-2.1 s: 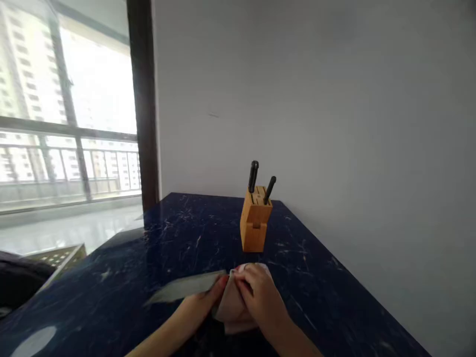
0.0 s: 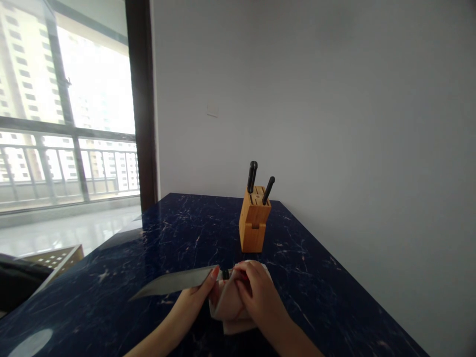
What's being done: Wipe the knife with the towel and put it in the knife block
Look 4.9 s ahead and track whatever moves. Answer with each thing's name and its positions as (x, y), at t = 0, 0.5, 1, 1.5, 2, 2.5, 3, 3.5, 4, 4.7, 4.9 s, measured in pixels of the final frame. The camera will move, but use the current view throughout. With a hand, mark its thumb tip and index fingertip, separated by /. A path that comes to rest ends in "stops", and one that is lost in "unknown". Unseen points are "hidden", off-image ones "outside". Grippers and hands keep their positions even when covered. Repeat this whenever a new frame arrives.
steel kitchen knife with black and silver handle: (192, 278) (195, 288) (194, 282) (194, 281) (183, 269) (185, 275) (188, 278) (191, 281) (192, 275) (199, 265) (208, 255)
left hand: (218, 270)/(219, 289) (224, 283)/(229, 277) (221, 280)/(226, 278) (221, 280)/(225, 283) (205, 260)/(208, 288) (212, 265)/(213, 294) (215, 269)/(215, 295) (220, 273)/(223, 277) (220, 267)/(214, 300) (216, 263)/(211, 294) (222, 271)/(215, 298)
right hand: (244, 283)/(234, 272) (238, 283)/(231, 276) (239, 277)/(234, 278) (240, 278)/(234, 279) (251, 265)/(248, 263) (252, 261)/(250, 259) (250, 266)/(247, 263) (242, 277)/(236, 270) (240, 283)/(233, 276) (241, 284)/(239, 283) (244, 286)/(240, 283)

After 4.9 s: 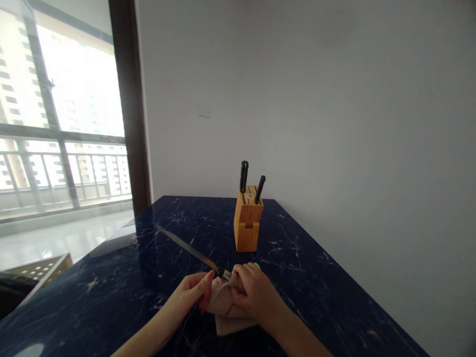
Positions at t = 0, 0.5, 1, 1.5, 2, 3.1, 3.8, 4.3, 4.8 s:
steel kitchen knife with black and silver handle: (200, 257) (193, 256) (192, 261) (192, 272) (195, 277) stops
left hand: (214, 272)/(208, 300) (204, 265)/(211, 249) (206, 265)/(209, 269) (207, 267)/(207, 280) (215, 273)/(218, 276) stops
right hand: (237, 286)/(234, 283) (236, 294)/(230, 289) (234, 293)/(231, 287) (235, 280)/(230, 280) (231, 280)/(228, 281) (232, 286)/(226, 282) (231, 283)/(227, 282) (235, 276)/(232, 282) (231, 282)/(227, 283)

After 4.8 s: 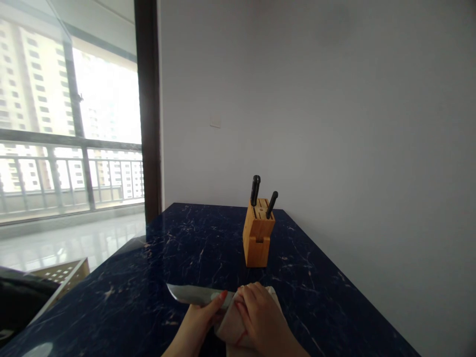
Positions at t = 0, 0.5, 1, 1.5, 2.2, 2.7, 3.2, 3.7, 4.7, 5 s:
white towel with red pattern: (238, 325) (235, 322) (236, 318) (234, 316) (235, 316) (237, 312) (238, 308) (238, 312) stops
right hand: (243, 301)/(238, 301) (244, 302)/(237, 298) (247, 300)/(240, 294) (243, 298)/(238, 295) (245, 300)/(236, 286) unknown

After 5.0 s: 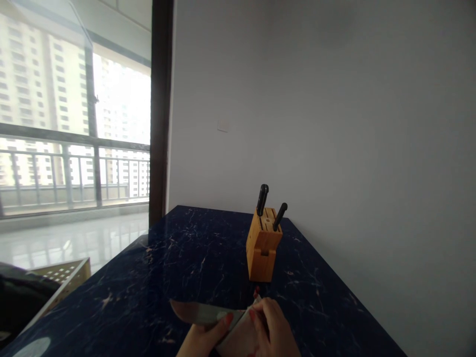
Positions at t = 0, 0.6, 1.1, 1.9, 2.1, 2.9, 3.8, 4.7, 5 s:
white towel with red pattern: (244, 336) (241, 343) (246, 339) (246, 338) (243, 345) (244, 347) (242, 350) (248, 346) (244, 348)
right hand: (255, 314)/(251, 319) (252, 321)/(246, 312) (259, 317)/(250, 303) (258, 313)/(251, 299) (254, 319)/(246, 306) (254, 318)/(249, 320) (250, 326)/(241, 319) (256, 315)/(251, 319) (251, 320)/(247, 322)

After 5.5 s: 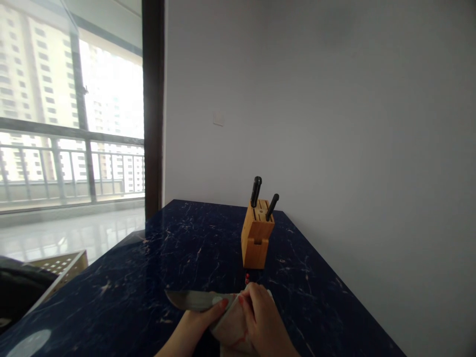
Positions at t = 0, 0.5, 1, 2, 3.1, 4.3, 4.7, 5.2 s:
steel kitchen knife with black and silver handle: (207, 300) (208, 299) (208, 299) (202, 293) (196, 274) (338, 218) (311, 193) (277, 203)
white towel with red pattern: (237, 325) (241, 320) (241, 320) (241, 319) (246, 321) (249, 318) stops
left hand: (225, 300)/(226, 300) (224, 296)/(227, 286) (226, 297)/(226, 284) (219, 289)/(218, 280) (205, 273)/(209, 272) (228, 301)/(232, 304) stops
right hand: (247, 298)/(242, 303) (252, 290)/(248, 296) (250, 295)/(243, 292) (257, 289)/(251, 277) (262, 272)/(265, 255) (342, 199)/(349, 207) (321, 178)/(327, 188) (281, 187)/(287, 192)

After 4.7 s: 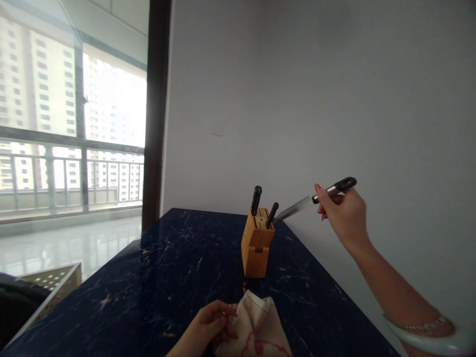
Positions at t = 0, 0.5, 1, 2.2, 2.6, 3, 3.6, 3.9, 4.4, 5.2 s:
steel kitchen knife with black and silver handle: (308, 201) (276, 211) (273, 220) stops
white towel with red pattern: (253, 327) (253, 326) (252, 328) (246, 326) (247, 310) (243, 310) (243, 313) (240, 314) (244, 312) (250, 306)
left hand: (230, 312)/(233, 315) (230, 313)/(233, 317) (230, 313)/(234, 317) (217, 301)/(222, 308) (214, 304)/(221, 308) (224, 319)/(225, 314) (220, 322)/(216, 326) (219, 319)/(211, 329) (219, 319)/(215, 321) (216, 312)/(226, 310)
right hand: (316, 189)/(322, 197) (280, 196)/(286, 201) (291, 223)/(290, 216) (271, 314)/(274, 320) (269, 295)/(273, 296) (259, 309)/(255, 315) (266, 302)/(262, 310) (250, 324)/(251, 319) (233, 345)/(234, 323) (265, 289)/(266, 288)

